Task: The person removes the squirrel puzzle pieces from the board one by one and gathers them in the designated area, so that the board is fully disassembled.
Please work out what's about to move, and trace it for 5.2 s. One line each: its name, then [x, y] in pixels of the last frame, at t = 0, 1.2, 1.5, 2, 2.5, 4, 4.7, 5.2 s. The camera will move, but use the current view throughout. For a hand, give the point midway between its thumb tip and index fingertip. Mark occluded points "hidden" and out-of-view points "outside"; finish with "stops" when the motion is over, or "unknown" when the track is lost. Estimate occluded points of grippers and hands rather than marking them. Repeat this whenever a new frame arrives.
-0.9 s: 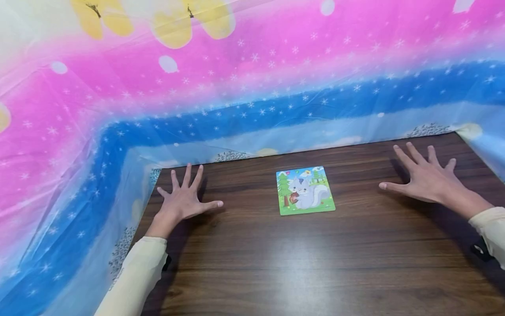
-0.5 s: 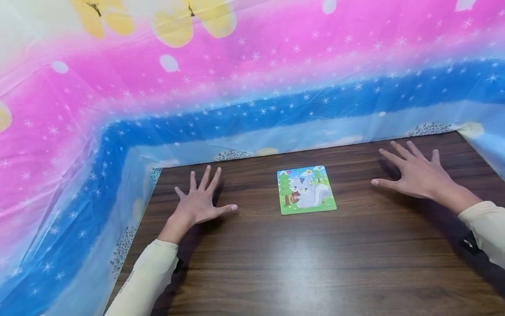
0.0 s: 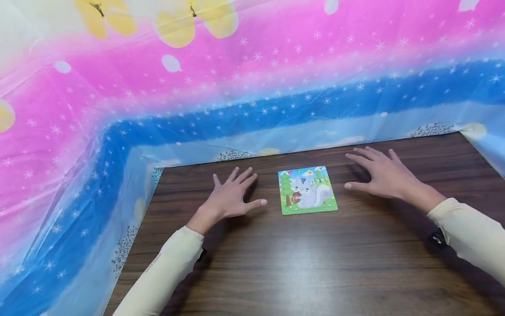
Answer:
green treetop corner puzzle piece: [290, 178] [290, 178] [289, 179] [288, 178] [289, 178] [289, 177] [289, 179] [326, 172]
right hand: [337, 170] [283, 180] [282, 182] [282, 182] [282, 181] [284, 177] [287, 177] [321, 170]

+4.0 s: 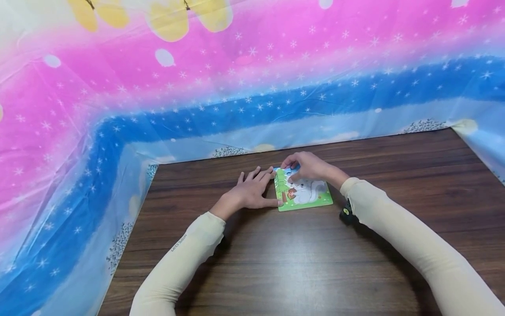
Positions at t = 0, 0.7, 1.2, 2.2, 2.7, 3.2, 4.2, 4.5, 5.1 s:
green treetop corner puzzle piece: [285, 174] [284, 176] [322, 169] [340, 170] stops
right hand: [279, 174] [283, 173] [316, 167] [324, 163] [295, 172] [289, 176] stops

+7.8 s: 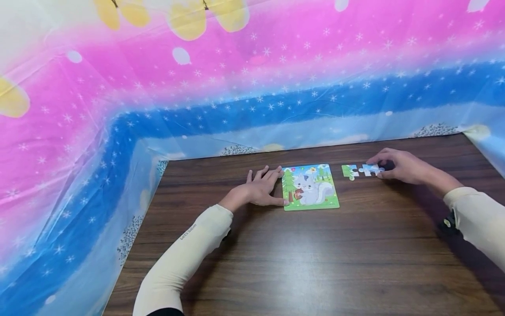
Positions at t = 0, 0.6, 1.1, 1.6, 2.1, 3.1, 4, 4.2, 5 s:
green and blue corner puzzle piece: [323, 172] [323, 172] [323, 172] [323, 173] [323, 173] [338, 162] [397, 168] [395, 170] hidden
right hand: [361, 168] [344, 163] [314, 172] [311, 175] [311, 174] [330, 161] [386, 166] [384, 167] [362, 160]

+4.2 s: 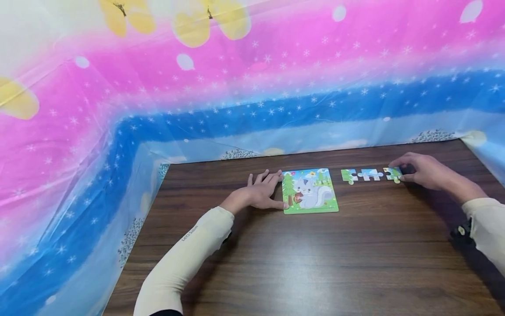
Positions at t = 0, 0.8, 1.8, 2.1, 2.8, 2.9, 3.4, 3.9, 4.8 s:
right hand: [383, 171] [361, 164] [291, 187] stops

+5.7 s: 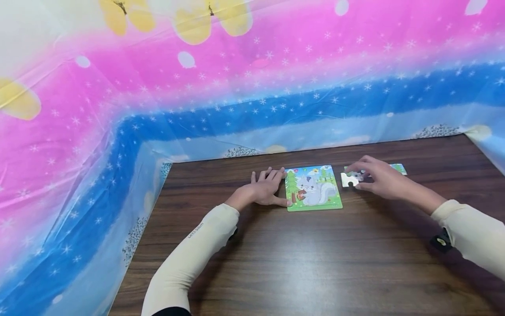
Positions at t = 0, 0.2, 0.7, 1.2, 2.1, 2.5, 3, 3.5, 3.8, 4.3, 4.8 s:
tree and acorn edge puzzle piece: [351, 179] [356, 185] [358, 188] stops
white squirrel center puzzle piece: [313, 187] [313, 187] [313, 187] [313, 187] [313, 187] [313, 187] [313, 187] [313, 187] [312, 186] [313, 183] [357, 177]
right hand: [340, 179] [346, 183] [348, 188] [348, 188] [309, 186] [304, 186] [304, 182] [304, 183] [304, 183] [308, 179] [346, 173]

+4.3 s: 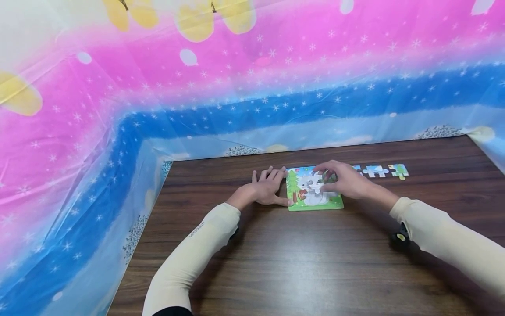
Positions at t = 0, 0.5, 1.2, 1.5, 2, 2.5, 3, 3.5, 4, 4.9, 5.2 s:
white squirrel center puzzle piece: [315, 183] [359, 177] [383, 190] stops
squirrel tail edge puzzle piece: [330, 186] [330, 186] [330, 186] [330, 186] [330, 186] [330, 186] [330, 186] [328, 185] [328, 185] [347, 178] [383, 176]
right hand: [310, 178] [348, 173] [371, 186] [371, 187] [361, 182] [329, 183] [319, 186] [317, 183] [316, 184] [339, 176] [372, 174]

